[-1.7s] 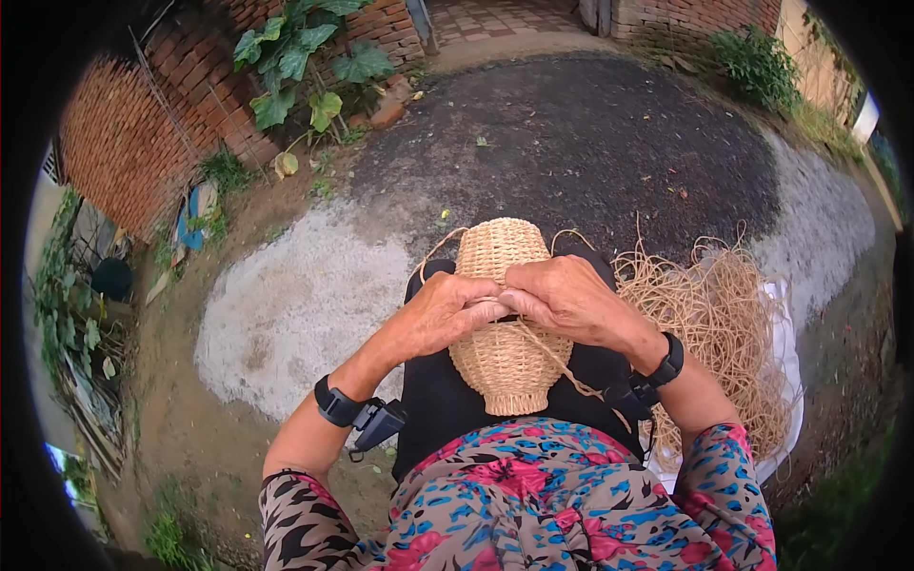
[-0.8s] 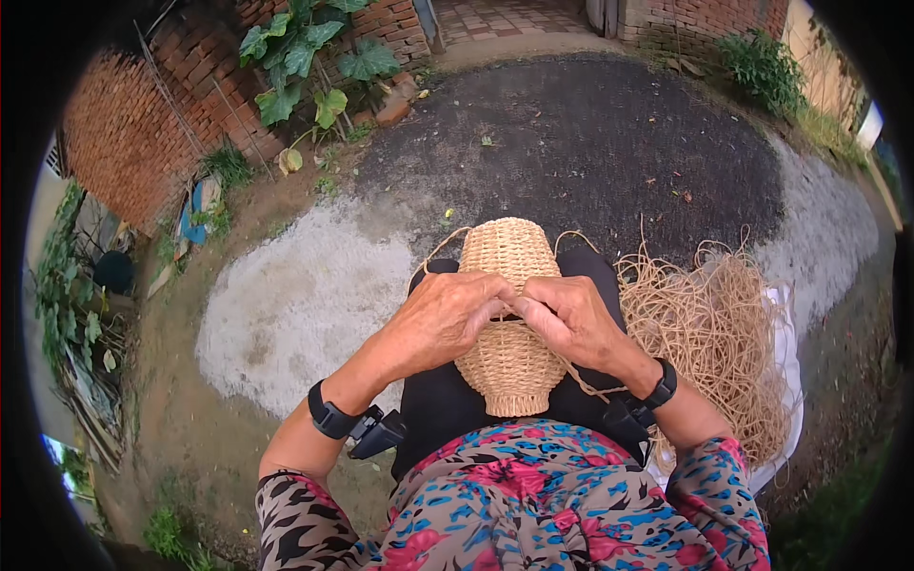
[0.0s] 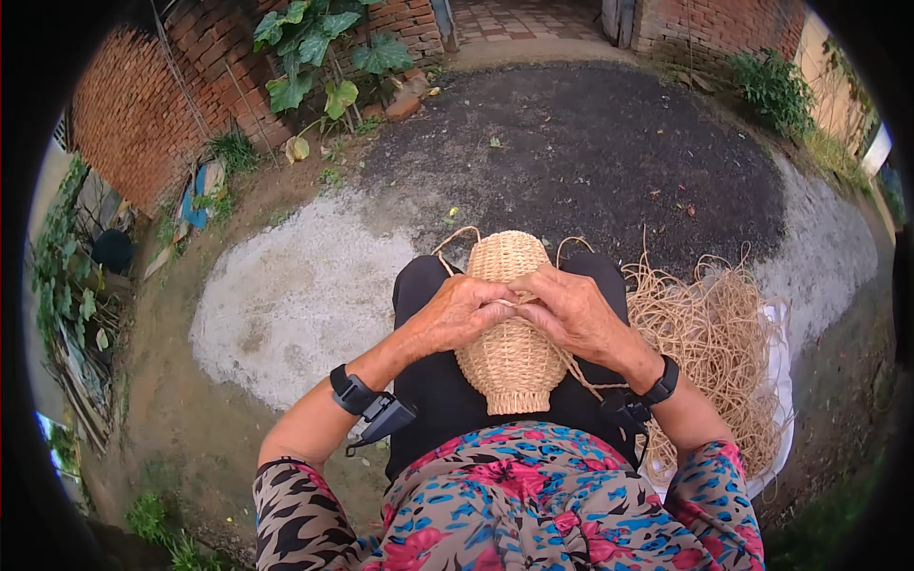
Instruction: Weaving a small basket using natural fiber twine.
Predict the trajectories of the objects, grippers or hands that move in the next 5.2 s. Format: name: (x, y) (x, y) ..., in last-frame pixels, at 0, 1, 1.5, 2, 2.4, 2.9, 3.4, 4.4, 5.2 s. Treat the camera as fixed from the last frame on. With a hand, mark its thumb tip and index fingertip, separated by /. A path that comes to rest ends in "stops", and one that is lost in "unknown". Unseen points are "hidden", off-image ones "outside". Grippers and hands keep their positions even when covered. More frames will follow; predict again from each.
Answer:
left hand: (513, 311)/(511, 307) (511, 300)/(511, 288) (512, 281)/(517, 296) (520, 292)/(510, 300) (524, 305)/(521, 296) (494, 308)/(488, 301) (479, 292)/(480, 312) (497, 306)/(490, 324) (467, 300)/(472, 320)
right hand: (524, 307)/(519, 293) (505, 266)/(520, 289) (514, 266)/(524, 299) (519, 292)/(528, 290) (536, 298)/(528, 300) (537, 287)/(541, 283) (545, 298)/(551, 297) (537, 319)/(548, 325) (540, 321)/(553, 323)

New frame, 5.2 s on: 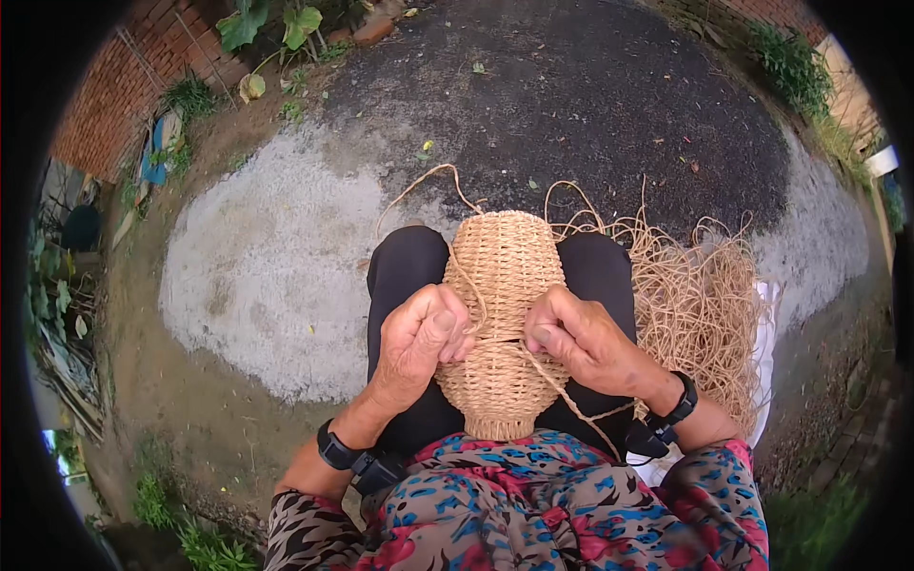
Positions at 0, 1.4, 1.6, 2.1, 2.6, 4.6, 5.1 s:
left hand: (443, 316)/(450, 330) (492, 321)/(494, 318) (493, 315)/(496, 312) (501, 327)/(501, 313) (496, 321)/(492, 313) (490, 329)/(492, 308) (496, 324)/(504, 312)
right hand: (536, 330)/(551, 334) (541, 322)/(548, 317) (521, 340)/(530, 338) (515, 317)/(503, 305) (519, 326)/(528, 315) (510, 332)/(523, 328) (519, 334)/(522, 330)

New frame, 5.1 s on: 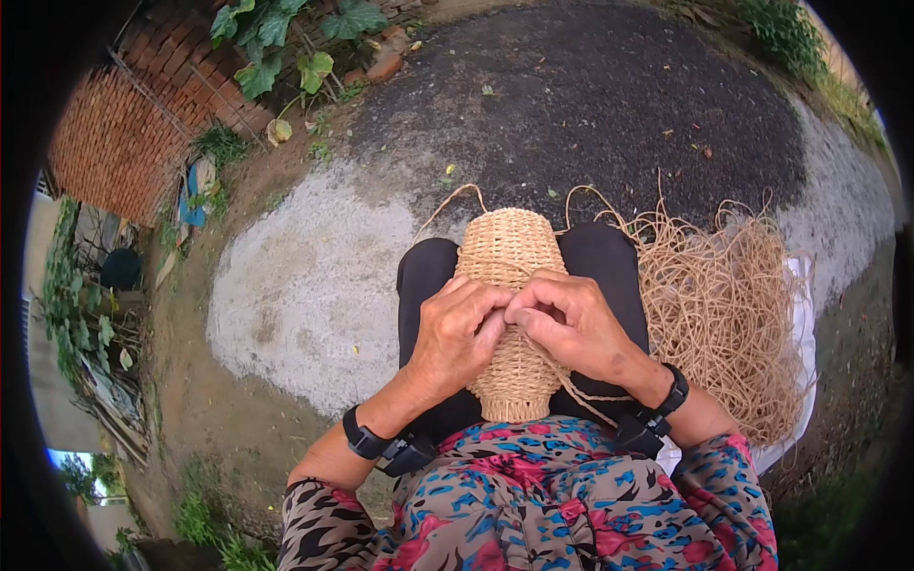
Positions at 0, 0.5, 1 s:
left hand: (504, 313)/(508, 300) (498, 317)/(496, 308) (489, 326)/(487, 321)
right hand: (522, 318)/(526, 314) (531, 307)/(539, 301) (542, 298)/(556, 295)

